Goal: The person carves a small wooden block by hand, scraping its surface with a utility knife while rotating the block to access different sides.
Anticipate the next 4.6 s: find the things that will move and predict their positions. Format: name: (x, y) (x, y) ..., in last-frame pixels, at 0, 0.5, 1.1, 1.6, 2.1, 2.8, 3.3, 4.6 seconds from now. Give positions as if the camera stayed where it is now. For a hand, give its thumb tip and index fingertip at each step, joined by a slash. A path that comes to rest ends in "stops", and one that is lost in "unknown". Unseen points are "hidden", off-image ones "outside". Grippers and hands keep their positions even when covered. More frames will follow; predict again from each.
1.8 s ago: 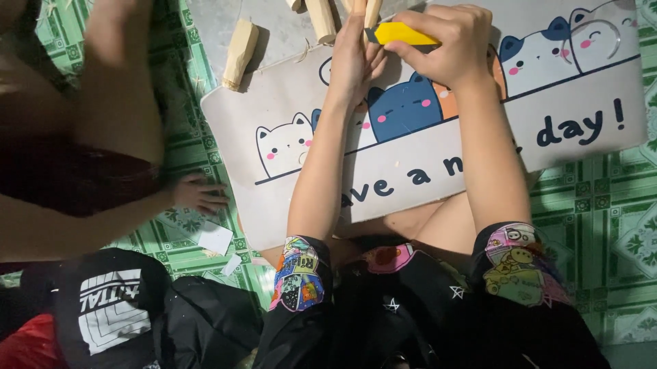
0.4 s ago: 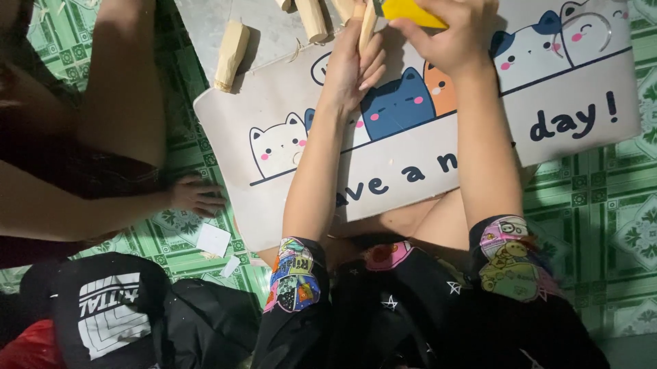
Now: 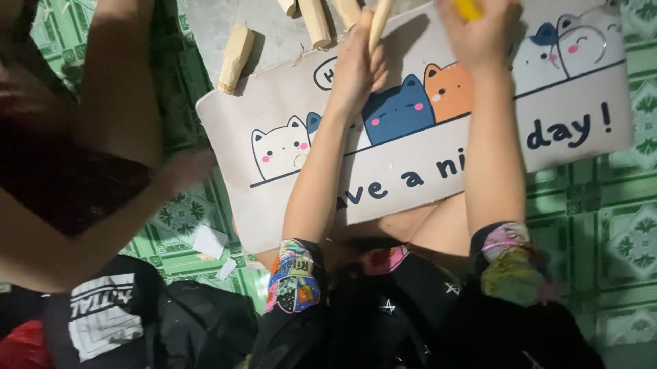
yellow utility knife: (468, 8) (405, 37) (438, 14) (414, 29) (413, 16) (401, 44) hidden hidden
slim whittled wooden block: (379, 23) (371, 20) (379, 22) (377, 19) (378, 15) (369, 30) (371, 39) (391, 33)
left hand: (360, 21)/(388, 36) (350, 16)/(385, 16) (358, 25)/(386, 18) (357, 19)/(381, 1) (357, 18)/(390, 28) (350, 25)/(382, 42) (352, 27)/(379, 53) (370, 30)/(400, 33)
right hand: outside/(456, 6) (381, 44)/(396, 18) (415, 5)/(429, 5) (391, 32)/(405, 12) (390, 22)/(412, 0) (383, 46)/(392, 31) (393, 32)/(417, 17) (417, 8)/outside

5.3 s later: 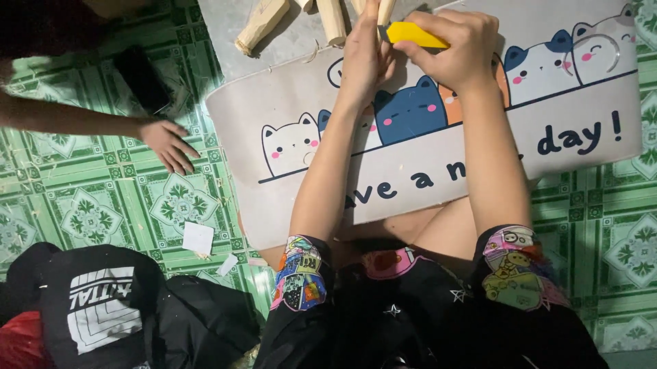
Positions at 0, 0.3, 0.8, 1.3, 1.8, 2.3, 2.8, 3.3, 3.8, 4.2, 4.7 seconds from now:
yellow utility knife: (416, 36) outside (424, 33) (428, 26) outside (437, 22) (435, 24) (436, 15) (432, 25) (435, 22) (440, 11)
slim whittled wooden block: (386, 12) (424, 23) (390, 12) (394, 12) (410, 18) (392, 12) (399, 6) (399, 5) (398, 7) (404, 4) (404, 5)
left hand: (364, 16)/outside (399, 28)/(424, 17) (368, 13)/outside (373, 18)/outside (386, 23)/(408, 16) (369, 11)/outside (376, 14)/outside (375, 10)/outside (371, 10)/outside (380, 7)/outside (382, 8)/outside
right hand: (388, 41)/(407, 18) outside (401, 36)/(414, 15) (401, 28)/(423, 6) outside (413, 22)/(428, 2) (409, 26)/(428, 2) (413, 16)/outside (412, 28)/(426, 6) (413, 24)/(431, 1) (412, 12)/outside

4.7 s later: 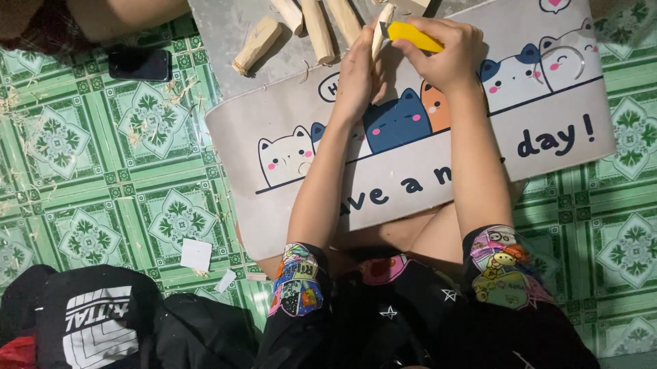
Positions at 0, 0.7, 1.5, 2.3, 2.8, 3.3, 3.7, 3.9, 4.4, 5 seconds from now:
yellow utility knife: (414, 36) (407, 41) (445, 19) (412, 15) (390, 49) (396, 54) (398, 49) (397, 50) (396, 46) (396, 55)
slim whittled wooden block: (382, 32) (367, 47) (401, 46) (371, 35) (360, 27) (370, 22) stops
left hand: (362, 35)/(382, 21) (353, 36)/(371, 6) (361, 35)/(402, 44) (352, 34)/(376, 19) (339, 28)/(354, 2) (348, 31)/(367, 3) (350, 30)/(366, 2) (350, 31)/(366, 2) (349, 30)/(367, 3) (349, 31)/(362, 6)
right hand: (390, 38)/(408, 19) (379, 61)/(389, 33) (423, 35)/(415, 23) (418, 33)/(397, 25) (384, 53)/(383, 29) (382, 57)/(386, 39) (383, 53)/(387, 34) (381, 53)/(387, 35) (383, 49)/(388, 30) (385, 59)/(390, 38)

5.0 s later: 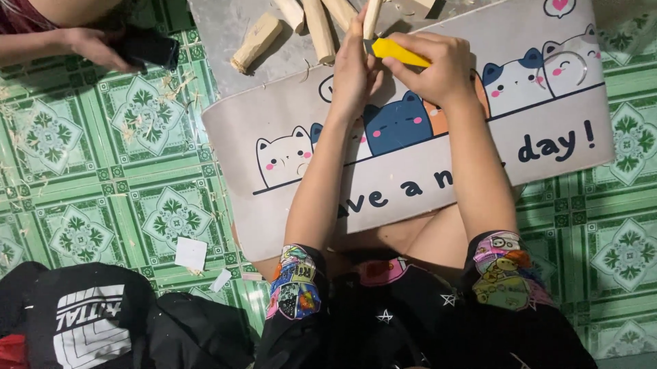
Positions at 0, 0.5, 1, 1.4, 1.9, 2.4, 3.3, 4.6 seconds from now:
yellow utility knife: (398, 53) (407, 41) (448, 13) (405, 42) (478, 10) (408, 41) (471, 9) (471, 8)
slim whittled wooden block: (372, 23) (377, 26) (377, 24) (377, 23) (388, 29) (380, 23) (388, 31) (383, 30)
left hand: (352, 29)/(365, 3) (354, 31)/(374, 8) (354, 27)/(374, 4) (357, 28)/(374, 1) (367, 34)/(385, 11) (360, 29)/(380, 5) (369, 32)/(391, 11) (362, 33)/(388, 20)
right hand: (387, 57)/(392, 36) (396, 43)/(403, 24) (430, 6)/(436, 5) (393, 44)/(399, 24) outside/(469, 7) (395, 46)/(403, 24) (458, 2)/outside outside

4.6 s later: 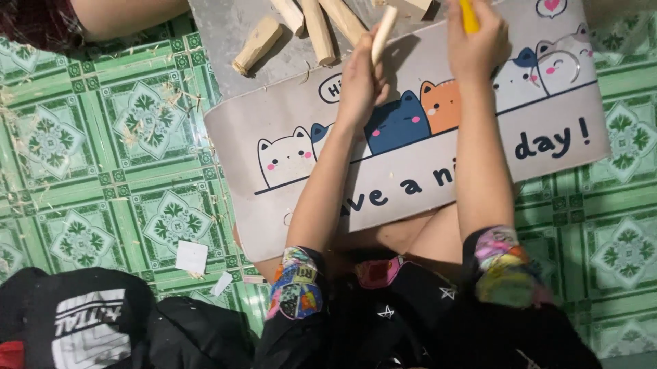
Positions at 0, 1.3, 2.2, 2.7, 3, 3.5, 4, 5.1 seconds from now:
yellow utility knife: (468, 14) (418, 41) (405, 44) (481, 9) (410, 36) (423, 48) (406, 60) (405, 46)
slim whittled wooden block: (383, 35) (387, 28) (380, 24) (395, 37) (391, 39) (394, 34) (376, 48) (376, 33)
left hand: (362, 38)/(387, 25) (371, 40)/(384, 16) (360, 38)/(375, 15) (373, 47)/(394, 29) (374, 44)/(385, 17) (369, 49)/(376, 17) (365, 45)/(381, 31) (361, 43)/(371, 18)
right hand: (453, 1)/(461, 2) (402, 45)/(410, 26) (390, 46)/(401, 25) outside/(471, 6) (382, 53)/(395, 26) (392, 43)/(406, 27) (389, 60)/(380, 45) (388, 50)/(400, 31)

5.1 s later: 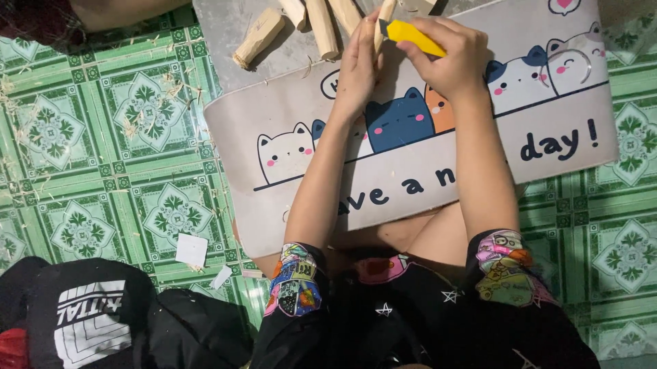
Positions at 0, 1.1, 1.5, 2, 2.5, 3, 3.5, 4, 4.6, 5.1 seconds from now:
yellow utility knife: (413, 37) (416, 31) (465, 14) (416, 34) (416, 29) outside (417, 35) (418, 24) (421, 32) (420, 29)
left hand: (367, 33)/(378, 8) (369, 35)/(378, 8) (369, 30)/(374, 4) (376, 33)/(382, 7) (374, 31)/(380, 5) (383, 42)/(384, 19) (366, 24)/(381, 1) (368, 26)/(385, 4) (369, 31)/(385, 13) (373, 31)/(387, 8)
right hand: (395, 41)/(408, 21) (396, 34)/(414, 16) (447, 4)/outside (399, 35)/(411, 19) (397, 29)/(413, 14) outside (402, 36)/(412, 20) (401, 23)/(413, 6) (404, 35)/(416, 18) (402, 30)/(417, 13)

